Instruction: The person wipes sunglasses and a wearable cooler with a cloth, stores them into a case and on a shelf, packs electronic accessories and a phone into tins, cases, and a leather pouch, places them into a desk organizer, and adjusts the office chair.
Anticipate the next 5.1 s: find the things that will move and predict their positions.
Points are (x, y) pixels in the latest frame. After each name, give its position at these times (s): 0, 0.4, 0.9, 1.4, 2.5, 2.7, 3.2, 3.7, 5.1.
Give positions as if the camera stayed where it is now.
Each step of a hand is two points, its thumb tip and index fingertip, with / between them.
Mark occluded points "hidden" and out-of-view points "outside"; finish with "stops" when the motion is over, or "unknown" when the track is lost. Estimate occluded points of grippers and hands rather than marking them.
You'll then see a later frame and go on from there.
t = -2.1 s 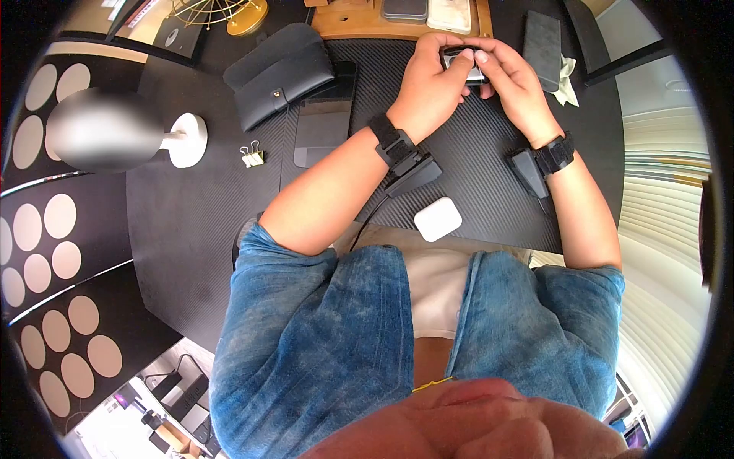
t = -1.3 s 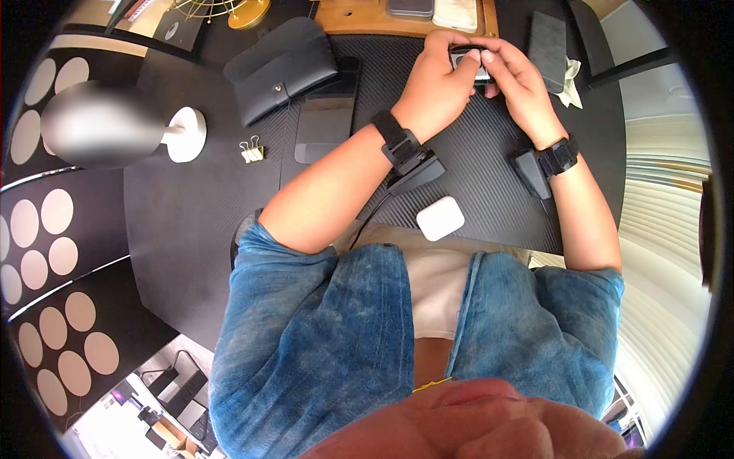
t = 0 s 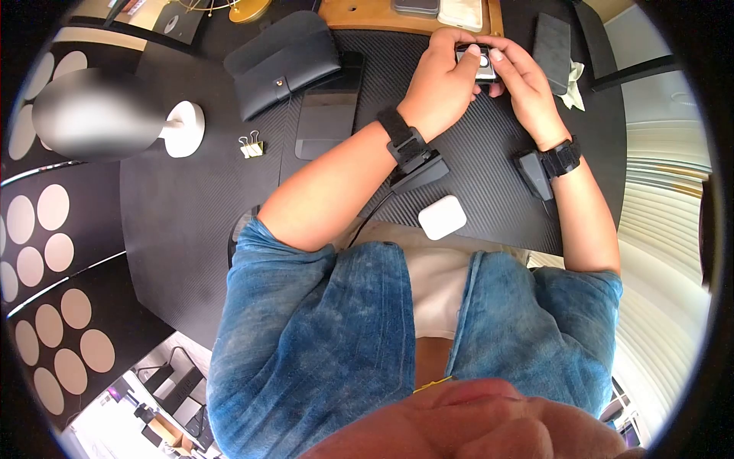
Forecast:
left hand: (478, 51)/(472, 46) (473, 46)/(472, 47) (481, 49)/(472, 47) (484, 52)/(471, 46) (483, 57)/(466, 45) (485, 57)/(466, 44) (488, 61)/(465, 44) stops

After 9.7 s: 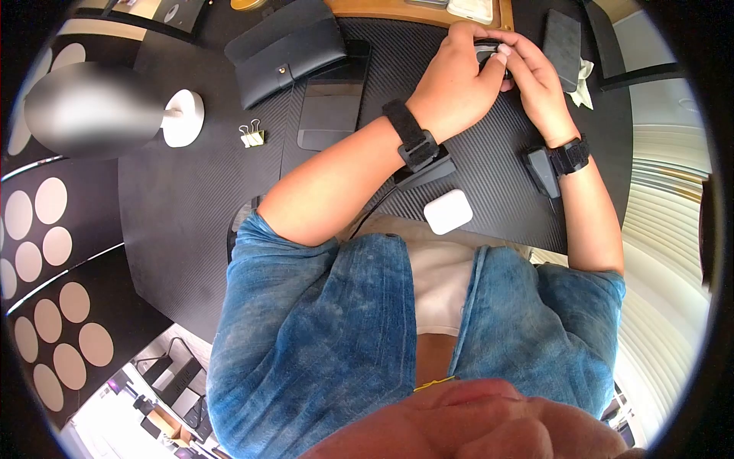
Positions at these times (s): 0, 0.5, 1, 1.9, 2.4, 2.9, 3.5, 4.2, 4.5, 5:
left hand: (504, 56)/(485, 39) (503, 56)/(481, 37) (502, 57)/(483, 41) (503, 57)/(485, 41) (503, 57)/(485, 41) (502, 60)/(481, 42) (501, 68)/(478, 41) (501, 80)/(483, 40) stops

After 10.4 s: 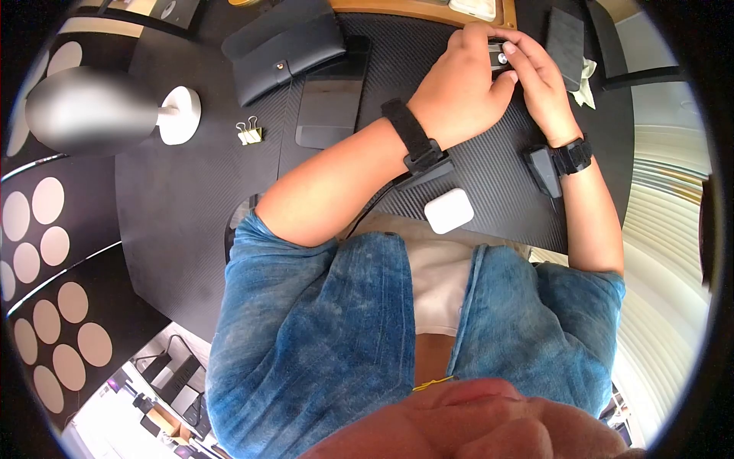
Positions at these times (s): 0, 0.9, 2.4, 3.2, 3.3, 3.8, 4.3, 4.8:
left hand: (506, 80)/(485, 37) (510, 85)/(494, 36) (511, 82)/(494, 36) (509, 82)/(492, 37) (509, 82)/(492, 37) (512, 84)/(499, 38) (515, 96)/(497, 41) (516, 96)/(498, 39)

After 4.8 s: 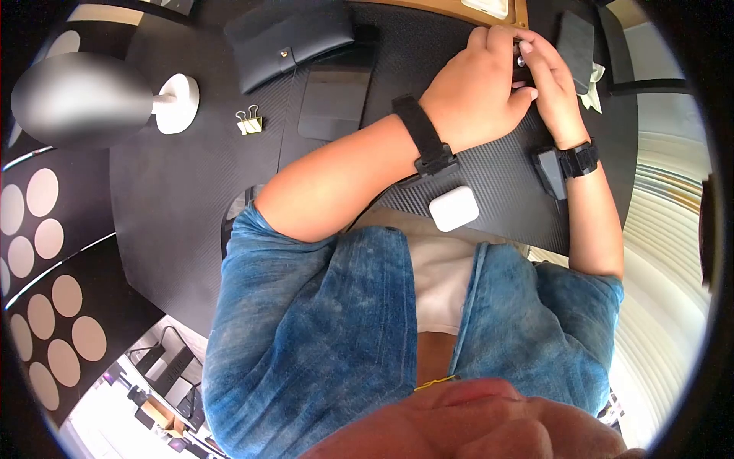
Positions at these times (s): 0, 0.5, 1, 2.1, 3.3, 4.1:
left hand: (527, 96)/(512, 37) (524, 87)/(513, 36) (520, 79)/(508, 34) (522, 66)/(507, 33) (522, 78)/(510, 34) (529, 80)/(524, 28)

